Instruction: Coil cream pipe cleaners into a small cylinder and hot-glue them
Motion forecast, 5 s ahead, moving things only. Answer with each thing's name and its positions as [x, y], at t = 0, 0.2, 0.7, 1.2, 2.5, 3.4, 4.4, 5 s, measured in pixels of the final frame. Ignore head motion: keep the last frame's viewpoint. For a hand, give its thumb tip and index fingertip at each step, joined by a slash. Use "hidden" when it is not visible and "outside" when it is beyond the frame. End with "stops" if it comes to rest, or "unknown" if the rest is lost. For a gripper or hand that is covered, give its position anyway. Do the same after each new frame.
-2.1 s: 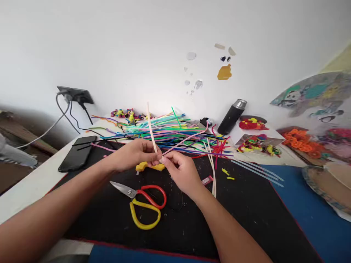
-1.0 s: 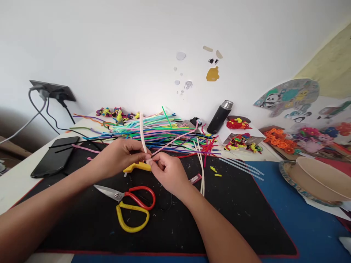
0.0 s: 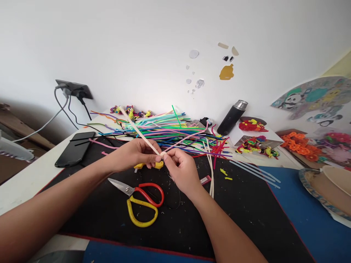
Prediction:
cream pipe cleaners with coiled end: [147, 140] [149, 139] [156, 138] [152, 139] [150, 136] [153, 141] [148, 137] [150, 144]
left hand: [166, 160]/[162, 160] [169, 159]/[163, 158] [168, 157]/[163, 156] [167, 154]/[165, 155] [170, 151]/[164, 155] [160, 160]/[159, 162] [165, 151]/[164, 153] [160, 161]/[157, 162]
right hand: [163, 154]/[164, 162] [164, 153]/[166, 161] [164, 151]/[166, 159] [166, 149]/[169, 157] [167, 150]/[168, 157] [160, 159]/[161, 165] [165, 152]/[168, 159] [158, 161]/[160, 167]

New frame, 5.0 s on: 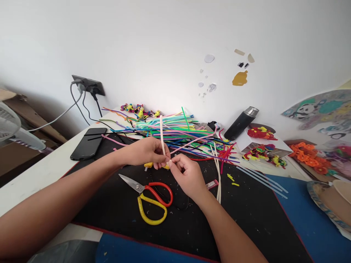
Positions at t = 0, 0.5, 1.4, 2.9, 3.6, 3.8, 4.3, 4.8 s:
left hand: [173, 162]/[169, 163] [183, 151]/[177, 154] [178, 156]/[175, 156] [176, 156]/[171, 158] [183, 153]/[177, 156] [185, 154]/[178, 156] [175, 164]/[169, 165] [184, 155]/[176, 156]
right hand: [170, 162]/[171, 168] [179, 152]/[180, 158] [177, 154]/[178, 161] [173, 158]/[174, 164] [179, 153]/[180, 159] [179, 152]/[181, 160] [170, 162]/[170, 168] [177, 154]/[179, 161]

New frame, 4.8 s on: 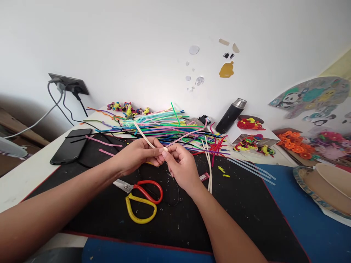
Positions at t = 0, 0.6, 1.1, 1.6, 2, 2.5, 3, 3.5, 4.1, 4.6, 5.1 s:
cream pipe cleaners with coiled end: [150, 143] [146, 149] [149, 143] [147, 147] [146, 145] [146, 146] [147, 150] [149, 155] [150, 145] [152, 141] [161, 140]
left hand: [169, 150]/[163, 152] [159, 163]/[153, 165] [167, 147]/[162, 150] [167, 154]/[163, 153] [166, 151]/[160, 153] [165, 147]/[160, 154] [170, 157]/[160, 161] [171, 162]/[161, 167] [165, 157]/[158, 158] [163, 154]/[159, 155] [158, 143]/[154, 149]
right hand: [163, 150]/[166, 157] [154, 164]/[156, 169] [164, 150]/[165, 154] [163, 151]/[167, 158] [162, 151]/[166, 158] [161, 151]/[164, 157] [163, 149]/[168, 156] [162, 149]/[167, 157] [163, 150]/[168, 157] [161, 152]/[166, 158] [170, 144]/[175, 152]

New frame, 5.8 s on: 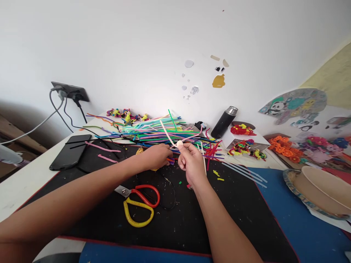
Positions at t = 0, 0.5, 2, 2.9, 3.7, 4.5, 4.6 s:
cream pipe cleaners with coiled end: [171, 140] [174, 139] [169, 140] [167, 141] [165, 141] [155, 148] [155, 148]
small blue and purple craft piece: [171, 160] [160, 144] [162, 143] [160, 143] [162, 148] stops
left hand: [167, 165]/[171, 162] [162, 148]/[159, 144] [164, 147]/[165, 144] [163, 144]/[162, 145] [168, 155]/[166, 149] stops
right hand: [178, 143]/[181, 149] [181, 142]/[184, 147] [179, 143]/[181, 150] [177, 144]/[179, 151] [175, 144]/[178, 152] [167, 149]/[170, 157] [167, 150]/[170, 157]

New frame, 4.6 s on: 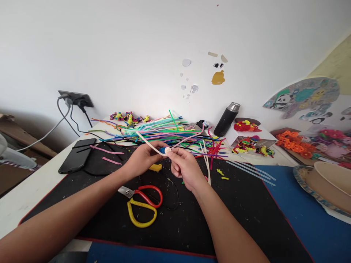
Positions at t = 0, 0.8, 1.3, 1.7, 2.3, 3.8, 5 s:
cream pipe cleaners with coiled end: [155, 148] [153, 149] [154, 148] [162, 147] [166, 156] [169, 159] hidden
small blue and purple craft piece: [163, 150] [163, 153] [164, 150] [145, 130] [130, 116] [112, 108] [147, 135]
yellow hot glue gun: [155, 167] [155, 167] [155, 167] [155, 167] [155, 167] [123, 163] [172, 143]
left hand: [169, 155]/[169, 150] [166, 159]/[171, 152] [166, 156]/[171, 145] [153, 134]/[150, 127] [135, 120]/[135, 114] [113, 111]/[124, 106] [150, 140]/[150, 135]
right hand: [167, 150]/[171, 157] [168, 153]/[170, 159] [168, 151]/[171, 158] [173, 148]/[178, 155] [173, 154]/[178, 161] [139, 165]/[145, 168] [178, 140]/[171, 147]

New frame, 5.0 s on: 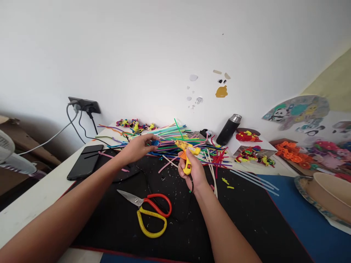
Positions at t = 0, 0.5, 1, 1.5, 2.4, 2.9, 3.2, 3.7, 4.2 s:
yellow hot glue gun: [187, 153] [181, 154] stops
right hand: [188, 149]/[179, 155] [178, 152]/[172, 164] [176, 153]/[172, 167] [174, 154]/[173, 169] [173, 154]/[174, 170] stops

